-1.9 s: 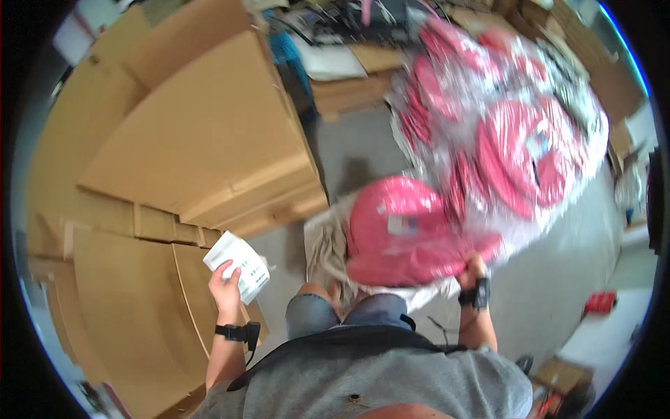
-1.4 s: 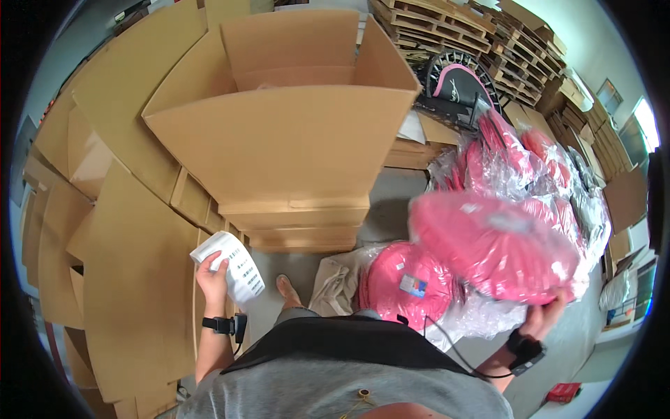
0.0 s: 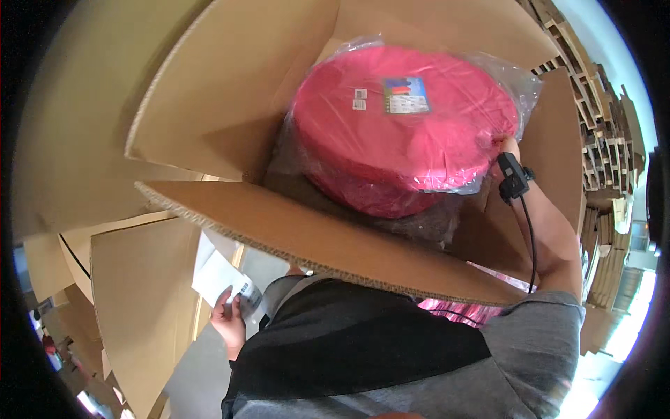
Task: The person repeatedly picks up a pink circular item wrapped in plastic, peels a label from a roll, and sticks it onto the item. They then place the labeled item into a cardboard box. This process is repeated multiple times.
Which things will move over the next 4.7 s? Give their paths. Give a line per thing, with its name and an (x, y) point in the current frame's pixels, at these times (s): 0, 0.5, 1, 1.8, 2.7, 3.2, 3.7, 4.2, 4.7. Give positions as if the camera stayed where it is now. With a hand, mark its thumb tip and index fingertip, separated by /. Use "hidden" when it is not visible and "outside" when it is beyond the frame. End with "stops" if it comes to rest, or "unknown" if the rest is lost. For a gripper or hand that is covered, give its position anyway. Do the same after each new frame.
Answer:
white barcode label strip: (222, 277) (228, 263) (236, 247) (340, 366) (387, 394) (417, 342) (416, 309) (406, 293) (387, 259)
pink round item in plastic: (403, 117) (395, 134) (404, 173) hidden hidden hidden hidden hidden hidden
small barcode sticker: hidden hidden hidden hidden hidden hidden hidden (410, 310) (414, 283)
left hand: (235, 299)/(230, 292) (241, 290)/(237, 286) (243, 277)/(239, 267) (339, 370)/(368, 345) (379, 395)/(387, 388) (410, 356)/(414, 349) (407, 328)/(409, 323) (394, 310)/(394, 306) (383, 261)/(384, 257)
right hand: (493, 130)/(488, 124) (470, 169)/(464, 170) (594, 188)/(576, 159) (356, 389)/(356, 374) (387, 407)/(394, 408) (416, 362)/(421, 361) (410, 331)/(415, 328) (404, 312)/(405, 310) (415, 285)/(414, 285)

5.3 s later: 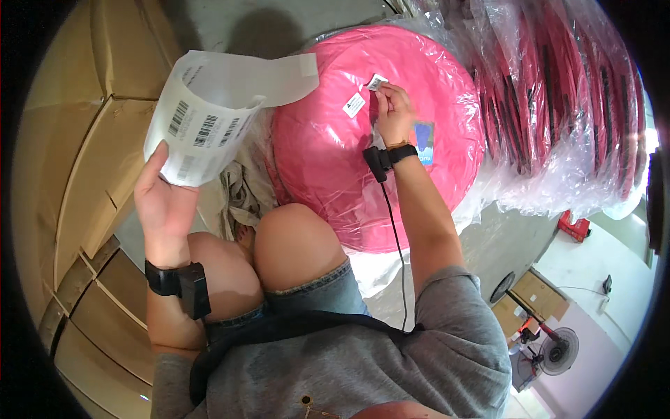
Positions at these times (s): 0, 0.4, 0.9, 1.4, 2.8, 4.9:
white barcode label strip: (204, 120) (213, 127) (208, 129) hidden (156, 288) outside
pink round item in plastic: (377, 136) (377, 136) (377, 136) (377, 136) (400, 126) hidden
small barcode sticker: (377, 82) (374, 86) (371, 90) (371, 90) (402, 59) hidden
right hand: (380, 93)/(381, 90) (375, 96)/(376, 95) (373, 103)/(378, 87) (349, 105)/(377, 78) (412, 224)/(397, 214) unknown

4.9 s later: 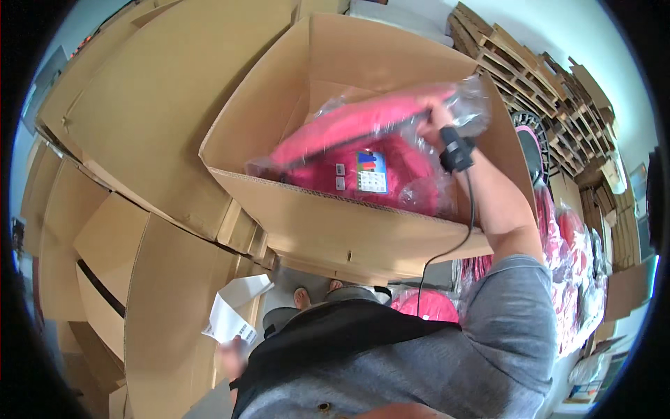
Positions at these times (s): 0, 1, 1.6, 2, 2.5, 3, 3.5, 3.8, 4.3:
white barcode label strip: (232, 314) (255, 289) (296, 311) (339, 358) outside (421, 389) (426, 337) (423, 322) (410, 311)
pink round item in plastic: (361, 122) (377, 173) hidden hidden hidden hidden hidden hidden hidden
left hand: (236, 337)/(233, 332) (260, 305)/(259, 297) (291, 306)/(297, 295) (340, 357)/(352, 347) outside (416, 394)/(425, 382) (420, 355)/(424, 340) (412, 345)/(418, 332) (400, 327)/(403, 321)
right hand: (413, 111)/(412, 106) (525, 150)/(519, 133) (477, 418)/(487, 412) outside outside (438, 399)/(451, 392) (428, 360)/(432, 356) (418, 348)/(421, 346) (407, 330)/(409, 328)

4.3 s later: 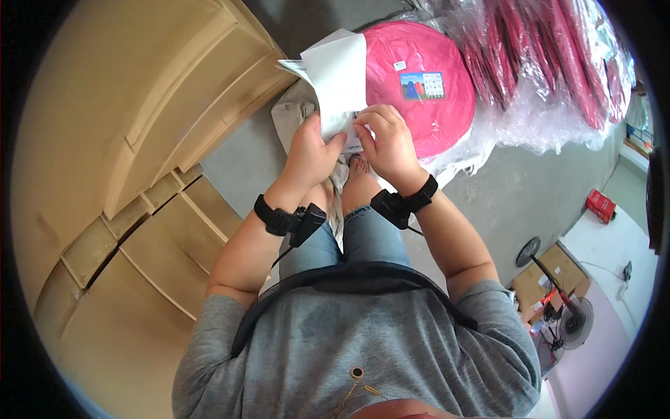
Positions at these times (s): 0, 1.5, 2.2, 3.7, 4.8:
white barcode label strip: (337, 89) (319, 79) (318, 75) (319, 76) (234, 139)
pink round item in plastic: (410, 89) (410, 89) (410, 89) (405, 89) (499, 88)
small barcode sticker: (356, 116) (414, 62) (412, 63) (412, 63) hidden
left hand: (345, 133)/(342, 114) (310, 86)/(307, 74) (309, 85)/(306, 73) (309, 77)/(306, 66) (237, 190)/(226, 165)
right hand: (363, 127)/(363, 122) (413, 66)/(414, 66) (404, 70)/(418, 61) (404, 154)/(398, 152) (541, 144)/(538, 133)

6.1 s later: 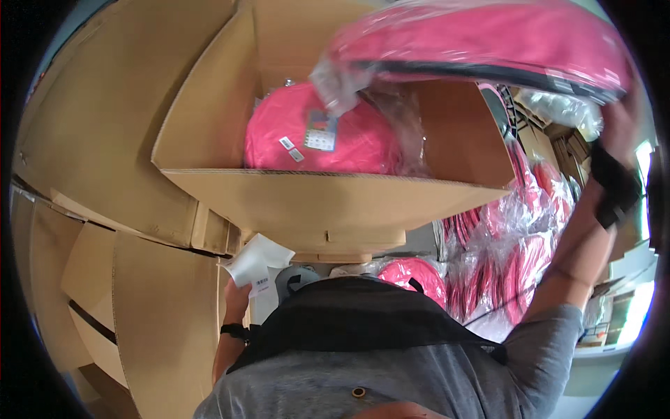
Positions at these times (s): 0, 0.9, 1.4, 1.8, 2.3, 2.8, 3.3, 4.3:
white barcode label strip: (258, 266) (260, 278) (361, 288) (465, 324) (474, 331) (470, 326) (462, 330) (455, 324)
pink round item in plastic: (476, 47) (320, 131) hidden hidden hidden hidden hidden hidden
left hand: (252, 285)/(247, 272) (255, 294)/(250, 284) (356, 290)/(355, 274) (468, 316)/(471, 301) (481, 323)/(484, 309) (476, 316)/(478, 302) (467, 321)/(471, 306) (459, 316)/(462, 302)
right hand: (568, 38)/(579, 18) (408, 92)/(401, 93) (491, 293)/(489, 288) (481, 326)/(471, 323) (493, 322)/(482, 323) (486, 325)/(478, 321) (482, 325)/(471, 325) (472, 334)/(484, 319)

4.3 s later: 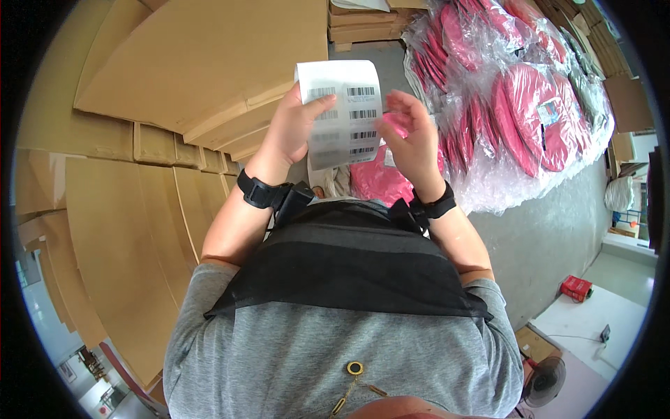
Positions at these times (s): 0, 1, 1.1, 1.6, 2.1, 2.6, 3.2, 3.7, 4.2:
white barcode label strip: (340, 113) (344, 112) (344, 112) (343, 107) (339, 111) (336, 109) (351, 119) (350, 120) (364, 114)
left hand: (332, 97)/(336, 81) (358, 119)/(346, 91) (359, 119)/(345, 90) (355, 118)/(340, 90) (352, 123)/(338, 96) (348, 124)/(335, 96) (347, 125)/(342, 101) (345, 111)/(340, 96) (368, 134)/(368, 125)
right hand: (381, 126)/(388, 98) (370, 125)/(371, 117) (371, 124)/(372, 117) (367, 125)/(369, 117) (367, 124)/(368, 118) (363, 127)/(365, 121) (375, 122)/(373, 111) (370, 135)/(366, 129) (364, 140)/(369, 137)

